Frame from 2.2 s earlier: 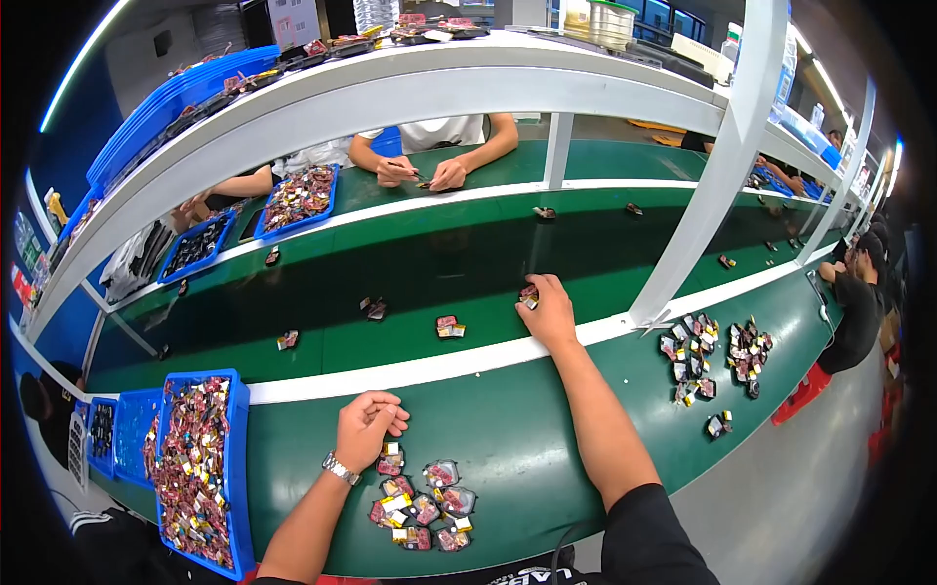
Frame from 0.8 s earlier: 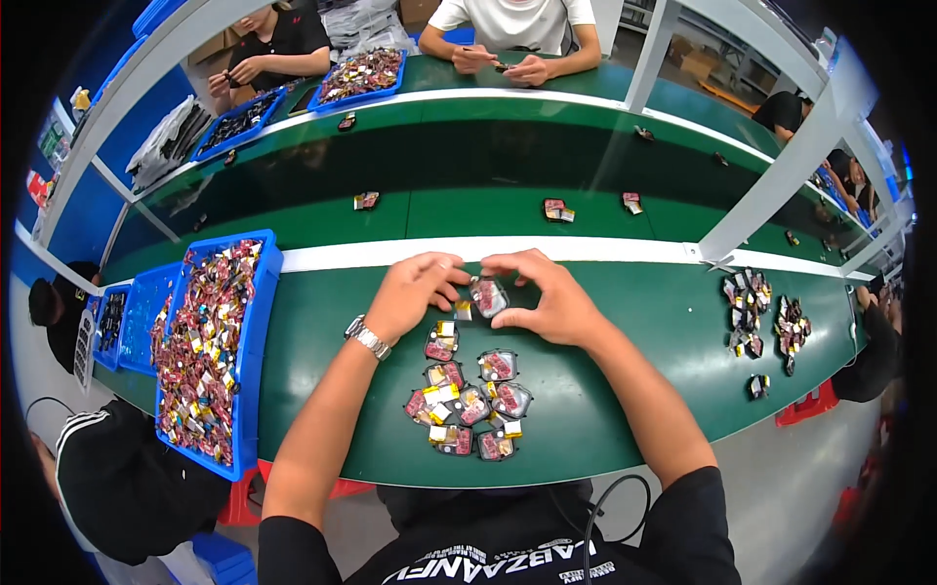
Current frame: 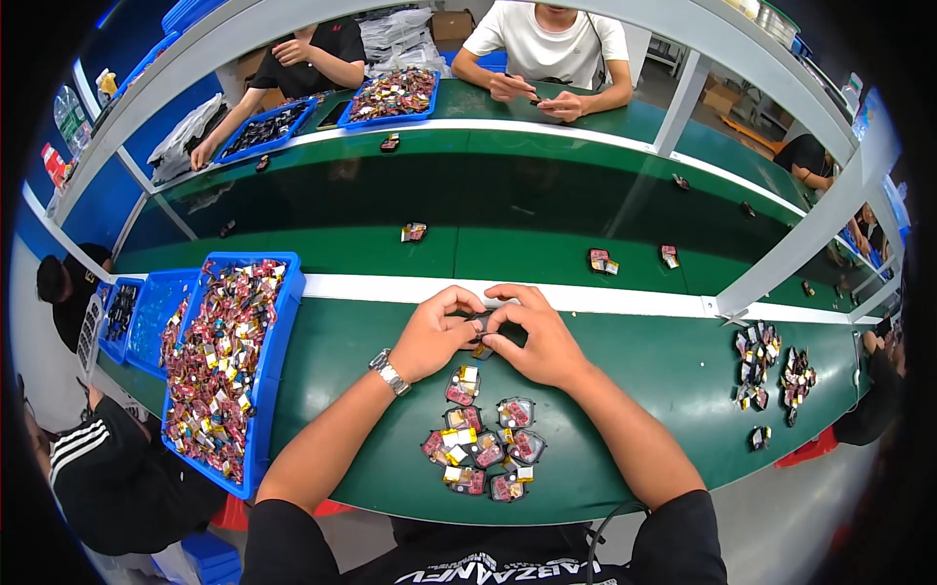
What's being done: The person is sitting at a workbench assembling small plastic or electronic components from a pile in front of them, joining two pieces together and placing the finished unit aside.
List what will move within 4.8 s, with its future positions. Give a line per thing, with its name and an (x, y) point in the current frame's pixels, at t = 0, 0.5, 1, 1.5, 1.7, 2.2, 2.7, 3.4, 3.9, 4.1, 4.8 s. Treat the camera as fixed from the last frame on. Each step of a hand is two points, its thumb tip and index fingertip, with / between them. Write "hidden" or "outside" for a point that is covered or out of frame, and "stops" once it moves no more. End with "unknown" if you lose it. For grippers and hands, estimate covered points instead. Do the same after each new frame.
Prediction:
black casing with red circuit board: (480, 331) (485, 332) (476, 330) (484, 325) (489, 324) (504, 326) (507, 321) (493, 312) (492, 322) (491, 330) (481, 334)
left hand: (476, 326)/(481, 307) (467, 331)/(478, 317) (478, 343)/(489, 319) (473, 341)/(485, 328) (472, 339)/(479, 332) (473, 341)/(486, 320) (468, 336)/(482, 319) (473, 328)/(482, 308) stops

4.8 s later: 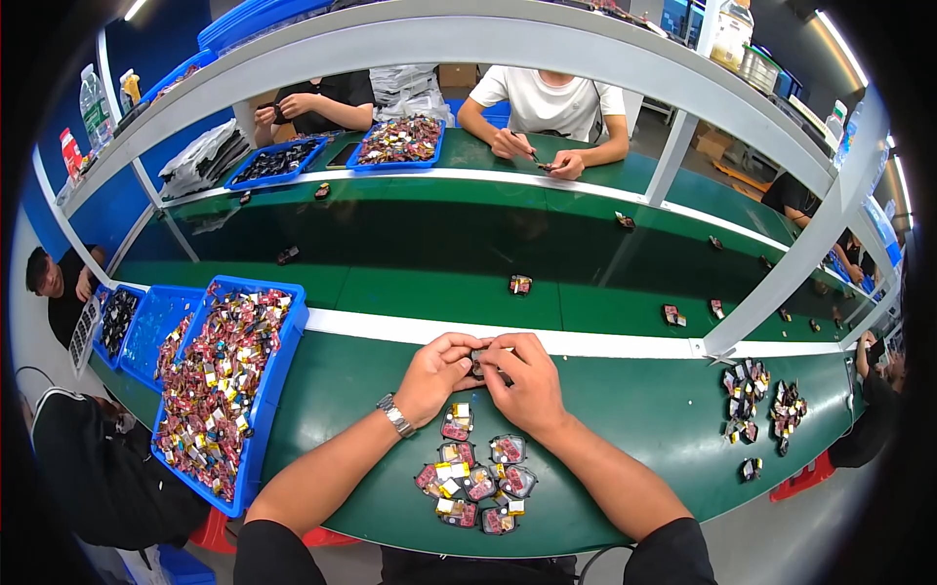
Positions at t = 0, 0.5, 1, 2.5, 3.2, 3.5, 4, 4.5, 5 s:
black casing with red circuit board: (480, 364) (483, 365) (497, 370) (641, 313) stops
black casing with red circuit board: (520, 285) (520, 285) (520, 285) (524, 323) (485, 383) (488, 378) (494, 380) (502, 383) (511, 378)
left hand: (469, 362)/(479, 345) (472, 361)/(480, 348) (471, 358)/(476, 347) (454, 339)/(473, 340) (475, 375)/(487, 345) (476, 378)/(489, 346) (479, 385)/(490, 355) (473, 373)/(483, 357) (470, 369)/(478, 357)
right hand: (490, 367)/(486, 356) (486, 370)/(484, 356) (483, 369)/(485, 354) (513, 337)/(527, 295) (495, 380)/(497, 370) (496, 385)/(493, 375) (495, 384)/(493, 378) (489, 385)/(488, 378) (487, 386)/(483, 371)

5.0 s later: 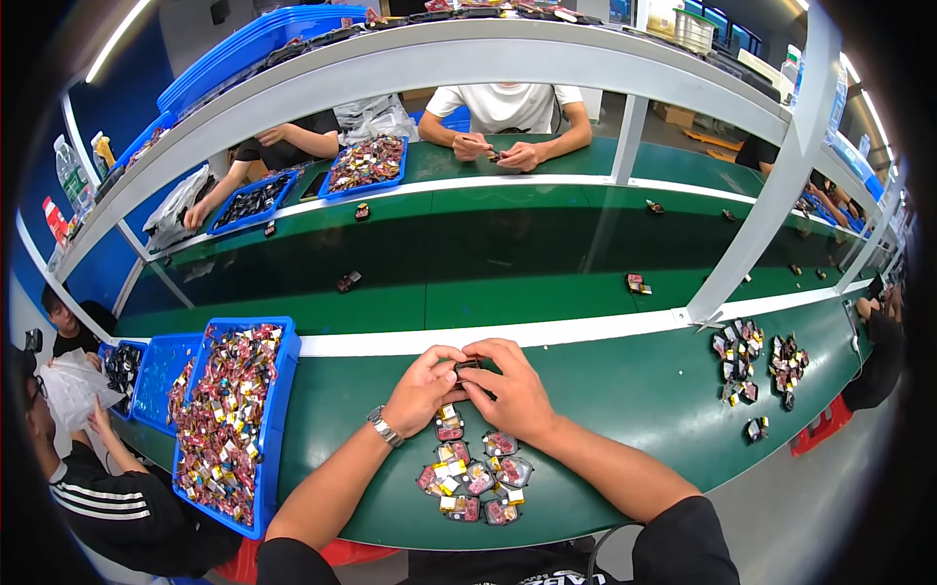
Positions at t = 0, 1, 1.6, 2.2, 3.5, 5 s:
black casing with red circuit board: (467, 371) (473, 366) (476, 364) (462, 369) (459, 377) (521, 303)
black casing with red circuit board: (348, 281) (348, 281) (348, 281) (348, 281) (348, 281) (459, 354)
left hand: (455, 372)/(461, 359) (454, 374)/(459, 361) (452, 371)/(455, 356) (458, 370)/(465, 355) (462, 367)/(461, 355) (451, 352)/(457, 332)
right hand: (472, 385)/(466, 371) (474, 384)/(465, 373) (472, 386)/(463, 370) (479, 376)/(474, 365) (476, 370)/(474, 358) (464, 361)/(468, 336)

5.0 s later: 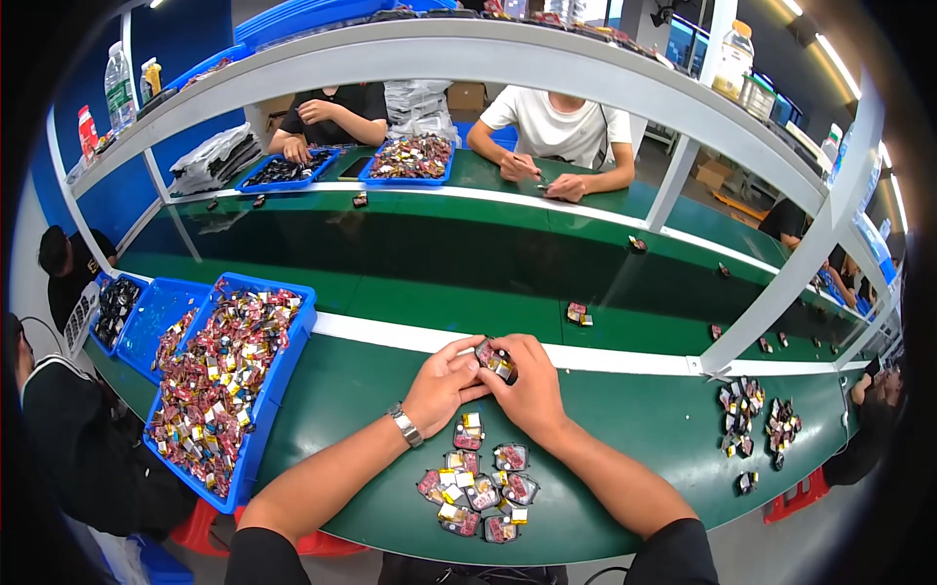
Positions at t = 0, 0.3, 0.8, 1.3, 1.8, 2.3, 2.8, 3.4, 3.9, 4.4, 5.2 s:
right hand: (486, 371)/(496, 346) (491, 367)/(488, 344) (491, 380)/(488, 368) (488, 374)/(489, 369) (483, 376)/(482, 370) (480, 377)/(476, 368) (478, 378)/(471, 367) (478, 379)/(472, 367) (479, 379)/(471, 365) (487, 372)/(483, 360) (486, 372)/(483, 364)

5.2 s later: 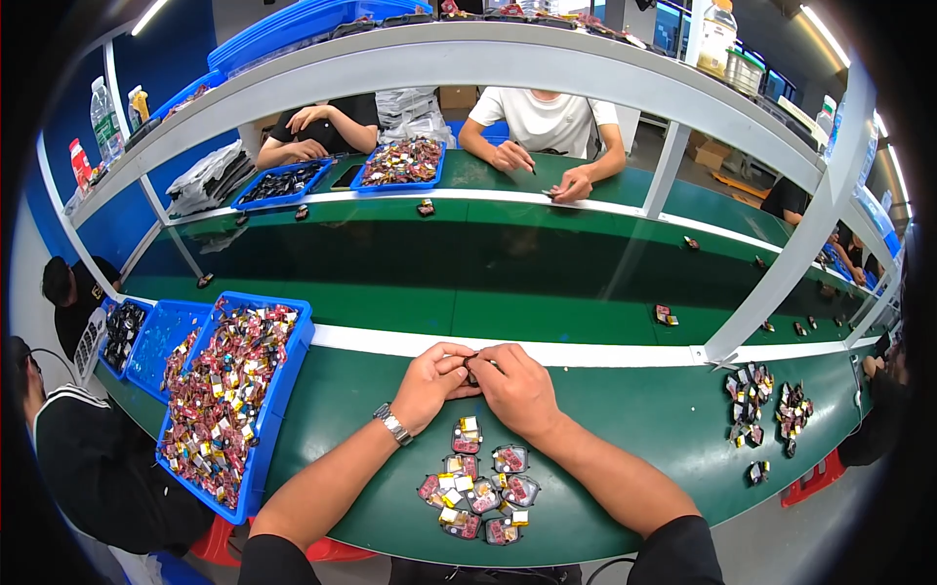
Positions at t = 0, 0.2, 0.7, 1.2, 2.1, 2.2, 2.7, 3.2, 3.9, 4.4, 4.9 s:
black casing with red circuit board: (471, 370) (473, 366) (481, 377) (571, 282) (578, 302) stops
black casing with red circuit board: (467, 437) (467, 437) (467, 437) (467, 437) (500, 357) (499, 342) (477, 349) (485, 361) stops
left hand: (465, 368)/(470, 354) (465, 366)/(468, 354) (464, 369)/(466, 359) (467, 360)/(474, 349) (470, 348)/(474, 326) (483, 352)/(485, 327) (468, 347)/(475, 324) (476, 359)/(487, 339) stops
right hand: (481, 374)/(477, 367) (481, 368)/(479, 362) (473, 369)/(474, 358) (567, 278)/(572, 269) (496, 353)/(495, 346) (499, 332)/(501, 327) (491, 349)/(486, 330) (494, 360)/(494, 349) (493, 362)/(489, 355) stops

